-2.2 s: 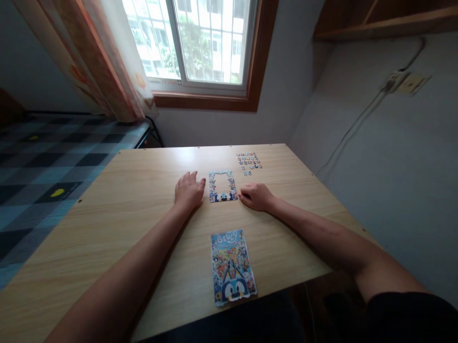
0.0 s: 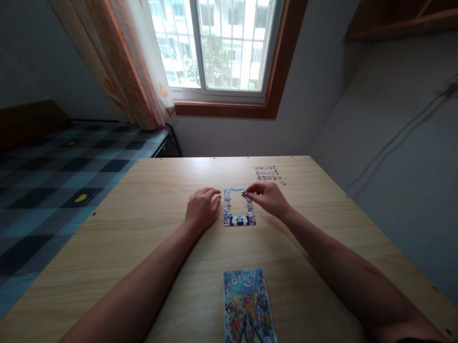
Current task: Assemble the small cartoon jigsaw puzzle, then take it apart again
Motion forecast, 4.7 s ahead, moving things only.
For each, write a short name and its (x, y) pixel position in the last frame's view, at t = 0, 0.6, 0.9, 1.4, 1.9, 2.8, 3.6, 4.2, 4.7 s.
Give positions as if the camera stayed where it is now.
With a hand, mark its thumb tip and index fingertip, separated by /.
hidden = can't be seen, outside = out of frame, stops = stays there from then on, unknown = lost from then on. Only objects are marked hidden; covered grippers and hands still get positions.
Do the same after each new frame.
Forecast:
dark navy jigsaw piece: (244, 194) (235, 207) (235, 208) (236, 209) (237, 208) (233, 215) stops
left hand: (219, 197)/(221, 195) (231, 207)/(233, 207) (232, 207)/(235, 208) (232, 208)/(233, 211) (237, 211)/(237, 205) (226, 210)/(233, 207) (228, 209)/(233, 204) (233, 208)/(231, 195) (233, 209)/(229, 192)
right hand: (245, 194)/(246, 195) (236, 207)/(236, 207) (236, 207)/(236, 205) (237, 208)/(237, 208) (238, 207)/(237, 207) (239, 214)/(235, 216) (238, 217)/(232, 218) (248, 195)/(244, 196) (243, 204)/(238, 205)

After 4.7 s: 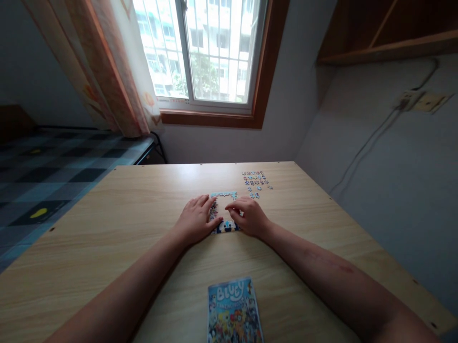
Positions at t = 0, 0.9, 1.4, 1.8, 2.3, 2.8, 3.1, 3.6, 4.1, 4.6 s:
light blue jigsaw piece: (257, 195) (257, 195) (260, 198) (231, 208) (223, 220) stops
left hand: (220, 217)/(216, 199) (214, 208)/(212, 197) (216, 210)/(214, 198) (220, 215)/(216, 199) (221, 216)/(217, 199) (220, 217)/(217, 199) (220, 214)/(217, 199) (223, 219)/(226, 222) (220, 212)/(224, 206) (172, 185)/(186, 184)
right hand: (230, 210)/(225, 211) (258, 193)/(255, 191) (263, 199)/(260, 198) (235, 207)/(230, 206) (227, 217)/(224, 219) (227, 218)/(224, 220) (243, 194)/(241, 194) (277, 180)/(275, 172) (269, 186)/(265, 179) (277, 186)/(274, 173)

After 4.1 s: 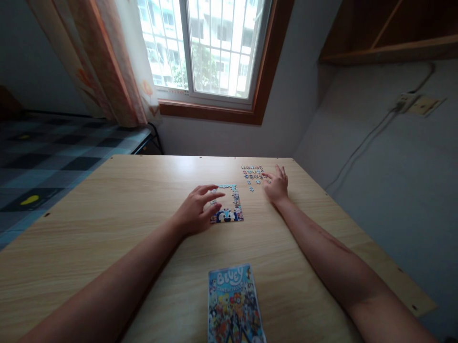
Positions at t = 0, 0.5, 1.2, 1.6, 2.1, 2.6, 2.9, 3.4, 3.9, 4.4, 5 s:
left hand: (220, 203)/(224, 198) (172, 175)/(186, 175) (166, 177)/(182, 177) (169, 176)/(184, 177) (169, 177)/(183, 177) (168, 177)/(182, 178) (171, 179)/(183, 178) (173, 179)/(183, 179) stops
right hand: (267, 181)/(263, 174) (275, 181)/(273, 169) (275, 171)/(269, 167) (274, 165)/(267, 168) (273, 166)/(268, 167) (275, 161)/(269, 163) (283, 158)/(274, 161) (271, 161)/(269, 159) (254, 163)/(253, 163) (246, 179)/(245, 178) (245, 180)/(243, 177)

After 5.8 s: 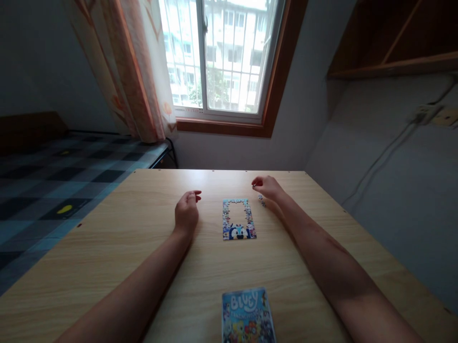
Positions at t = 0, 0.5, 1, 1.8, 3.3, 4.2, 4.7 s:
blue multicolored jigsaw piece: (253, 187) (246, 210) (248, 218) (246, 224) stops
left hand: (192, 193)/(201, 193) (214, 202)/(217, 202) (234, 227)/(234, 228) (237, 233)/(240, 234) (236, 234)/(239, 235) (234, 213)/(228, 197) (237, 219)/(228, 198)
right hand: (254, 188)/(251, 186) (249, 216)/(239, 213) (251, 223)/(247, 217) (250, 226)/(246, 220) (256, 213)/(251, 211) (253, 227)/(248, 212) (249, 231)/(243, 213)

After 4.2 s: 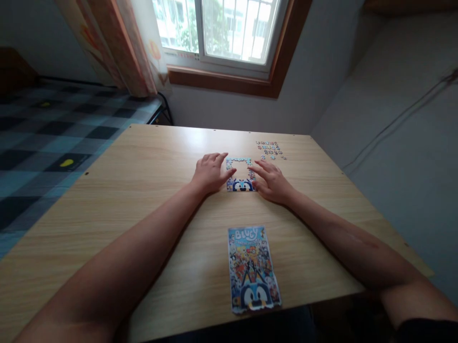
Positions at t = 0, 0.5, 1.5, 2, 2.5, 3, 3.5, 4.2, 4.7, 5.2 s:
left hand: (234, 169)/(228, 154) (236, 174)/(227, 156) (233, 174)/(225, 159) (230, 173)/(223, 159) (228, 170)/(221, 157) (222, 171)/(217, 159) (212, 165)/(207, 159) (209, 160)/(208, 159) stops
right hand: (252, 181)/(248, 168) (247, 185)/(243, 170) (246, 177)/(248, 164) (245, 176)/(247, 162) (247, 173)/(248, 159) (274, 161)/(274, 151) (277, 164)/(277, 151) (280, 153)/(278, 147) (272, 149)/(273, 149) (277, 150)/(275, 148)

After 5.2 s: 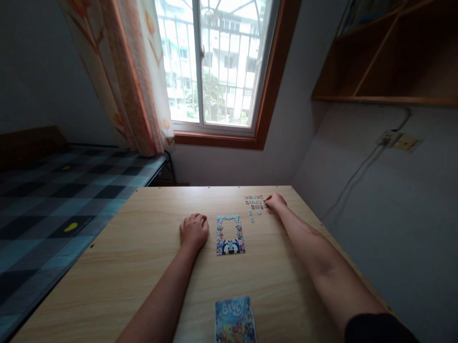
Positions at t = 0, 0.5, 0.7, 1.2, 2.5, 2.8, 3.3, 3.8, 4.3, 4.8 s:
dark patterned jigsaw piece: (266, 203) (242, 231) (235, 236) stops
left hand: (205, 221)/(206, 219) (210, 221)/(207, 216) (215, 224)/(209, 214) (231, 241)/(228, 218) unknown
right hand: (267, 204)/(266, 202) (244, 231)/(242, 229) (238, 235)/(235, 233) (238, 236)/(234, 235) (237, 236)/(235, 237) (237, 236)/(235, 237) (237, 238)/(235, 238) (237, 236)/(236, 236) (240, 229)/(241, 229) (239, 227)/(244, 234)

